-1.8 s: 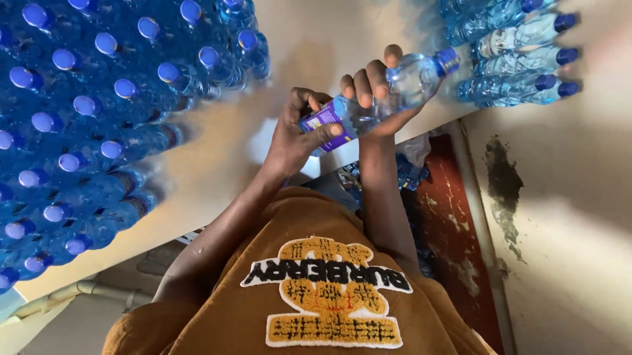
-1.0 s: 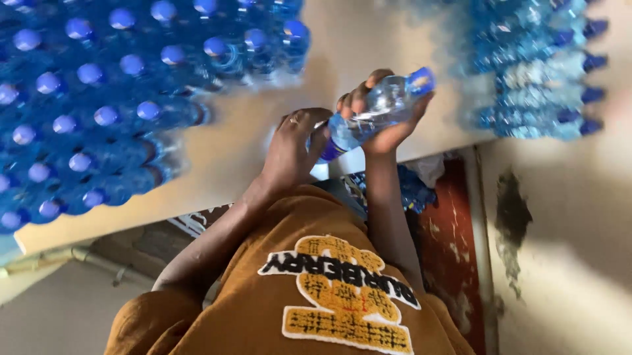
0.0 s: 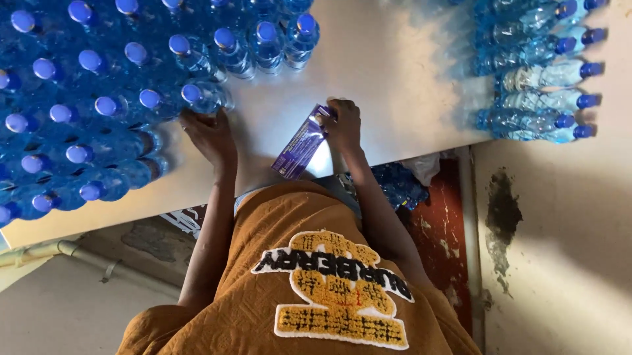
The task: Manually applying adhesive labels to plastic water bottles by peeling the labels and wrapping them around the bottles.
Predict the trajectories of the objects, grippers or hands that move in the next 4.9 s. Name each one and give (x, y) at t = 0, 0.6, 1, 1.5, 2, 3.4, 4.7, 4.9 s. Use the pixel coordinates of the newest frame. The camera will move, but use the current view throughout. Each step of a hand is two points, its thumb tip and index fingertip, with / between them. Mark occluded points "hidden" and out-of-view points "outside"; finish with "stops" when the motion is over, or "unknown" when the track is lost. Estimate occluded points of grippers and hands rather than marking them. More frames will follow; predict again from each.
clear blue water bottle with blue cap: (204, 99) (199, 85) stops
purple adhesive label: (304, 138) (314, 143) (331, 140) (311, 160) (256, 182) (171, 215) (448, 196) (452, 157)
left hand: (222, 111)/(197, 112) (292, 112)/(293, 110) (338, 110)/(339, 108) (308, 123)/(308, 120) (261, 162)/(260, 165) (159, 196)/(167, 193) unknown
right hand: (319, 116)/(328, 102) (339, 119)/(338, 123) (358, 123)/(360, 109) (327, 129)/(323, 117) (267, 166)/(268, 155) (199, 189)/(198, 178) (442, 221)/(461, 219) (459, 185)/(467, 184)

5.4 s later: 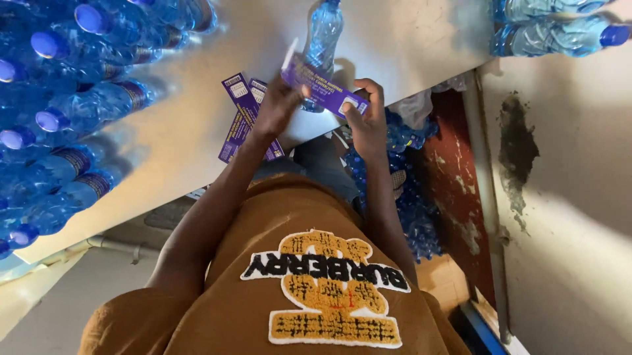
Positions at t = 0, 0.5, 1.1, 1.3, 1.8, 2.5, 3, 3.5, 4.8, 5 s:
clear blue water bottle with blue cap: (322, 49) (322, 49) (322, 49) (322, 49) (289, 52) (275, 36) (294, 44) (346, 136) (119, 101) (119, 101)
purple adhesive label: (322, 88) (300, 91) (295, 87) (294, 86) (284, 86) (256, 78) (235, 90) (294, 165) hidden hidden
purple adhesive label: (251, 114) (251, 114) (251, 114) (251, 114) (251, 114) (251, 114) (251, 114) (251, 114) (245, 118) (224, 141)
left hand: (322, 96)/(316, 76) (291, 80)/(281, 83) (290, 78)/(275, 69) (286, 77)/(273, 69) (270, 76)/(274, 77) (250, 67)/(249, 68) (265, 106)/(237, 68) (282, 148)/(285, 129) (182, 159)/(183, 151) (178, 141)/(184, 132)
right hand: (347, 103)/(358, 83) (343, 90)/(341, 94) (345, 82)/(338, 91) (342, 82)/(336, 91) (310, 77)/(306, 75) (264, 16)/(265, 19) (368, 15)/(289, 6) (394, 97)/(371, 92) (227, 77)/(227, 76) (215, 107)/(209, 111)

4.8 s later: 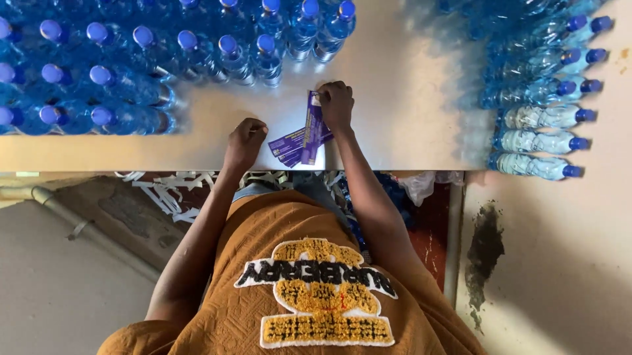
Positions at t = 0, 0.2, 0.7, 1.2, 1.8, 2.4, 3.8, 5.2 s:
purple adhesive label: (313, 128) (311, 129) (303, 118) (226, 130) (175, 175) (159, 171) (143, 184) (71, 185)
left hand: (265, 128)/(264, 125) (284, 109)/(289, 106) (301, 111)/(299, 111) (220, 132)/(225, 130) (160, 168)/(159, 163) (147, 163)/(153, 161) (153, 178)/(151, 177) (116, 190)/(109, 188)
right hand: (319, 93)/(319, 92) (322, 101)/(317, 101) (313, 114)/(310, 118) (217, 136)/(228, 114) (189, 138)/(191, 130) (194, 113)/(189, 105) (154, 175)/(147, 161) (105, 189)/(111, 163)

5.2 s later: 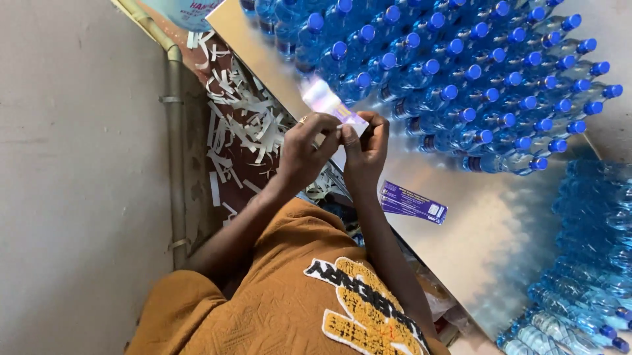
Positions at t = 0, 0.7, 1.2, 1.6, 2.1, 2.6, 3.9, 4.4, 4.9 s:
purple adhesive label: (334, 106) (314, 102) (344, 120) (352, 123) (372, 124) (397, 142) (391, 146) (392, 146) (528, 233)
white backing paper strip: hidden hidden hidden hidden hidden hidden hidden (336, 109) (234, 113)
left hand: (335, 131)/(338, 127) (307, 97)/(307, 91) (354, 122)/(355, 111) (326, 86)/(332, 87) (334, 111)/(330, 99) (385, 147)/(381, 139) (380, 152)/(381, 149) (319, 96)/(321, 96) (246, 179)/(235, 175)
right hand: (348, 129)/(359, 117) (344, 127)/(350, 108) (350, 123)/(346, 122) (373, 136)/(372, 133) (396, 151)/(387, 141) (400, 157)/(396, 145) (406, 173)/(403, 162) (439, 185)/(439, 177) (545, 279)/(539, 276)

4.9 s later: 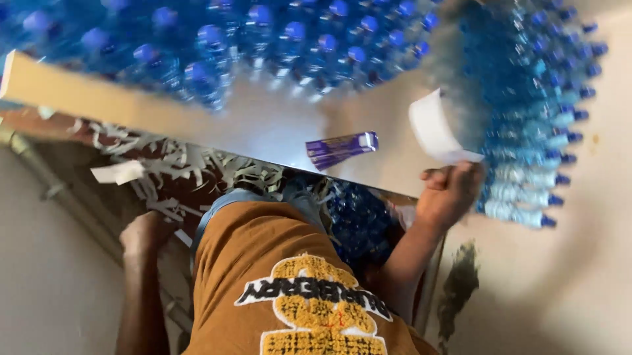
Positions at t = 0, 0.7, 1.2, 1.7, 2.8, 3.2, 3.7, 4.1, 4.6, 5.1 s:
clear blue water bottle with blue cap: hidden hidden (414, 119) (406, 122) (406, 122) (406, 120) (390, 104) (394, 104) (479, 93) (519, 120)
purple adhesive label: (437, 128) (419, 277) (481, 164) (404, 134) (396, 139) (391, 137) (373, 125) (369, 120) (425, 104) (451, 136)
right hand: (468, 163)/(464, 162) (424, 292)/(443, 306) (495, 180)/(509, 186) (427, 142)/(439, 139) (412, 150)/(407, 154) (408, 139)/(404, 143) (404, 115)/(389, 116) (397, 99)/(389, 103) (491, 110)/(465, 82) (527, 141)/(506, 106)

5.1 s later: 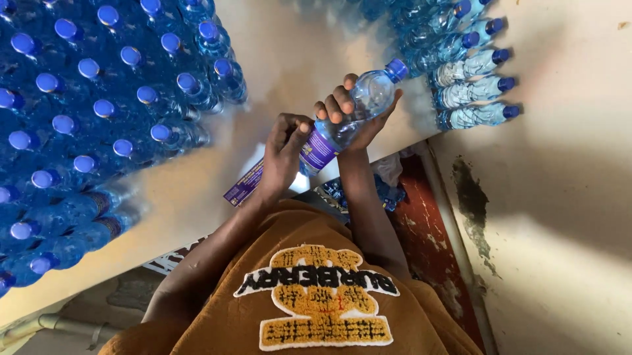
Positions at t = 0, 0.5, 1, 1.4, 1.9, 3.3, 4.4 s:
clear blue water bottle with blue cap: (351, 116) (313, 121) (219, 135) (203, 129) stops
purple adhesive label: (316, 150) (289, 149) hidden hidden hidden hidden hidden
purple adhesive label: (247, 182) (247, 182) (247, 182) (247, 182) (263, 173) (248, 150) (202, 195)
white backing paper strip: hidden hidden hidden hidden hidden (213, 143) (103, 272)
left hand: (310, 129)/(308, 123) (288, 134)/(282, 121) (210, 179)/(210, 176) (215, 160)/(205, 155) (251, 153)/(251, 147) (193, 147)/(195, 146) (209, 188)/(197, 178)
right hand: (402, 96)/(349, 82) (320, 123)/(305, 104) (220, 146)/(228, 128) (245, 144)/(251, 126) (285, 148)/(273, 143) (267, 146)/(271, 131) (197, 190)/(204, 179)

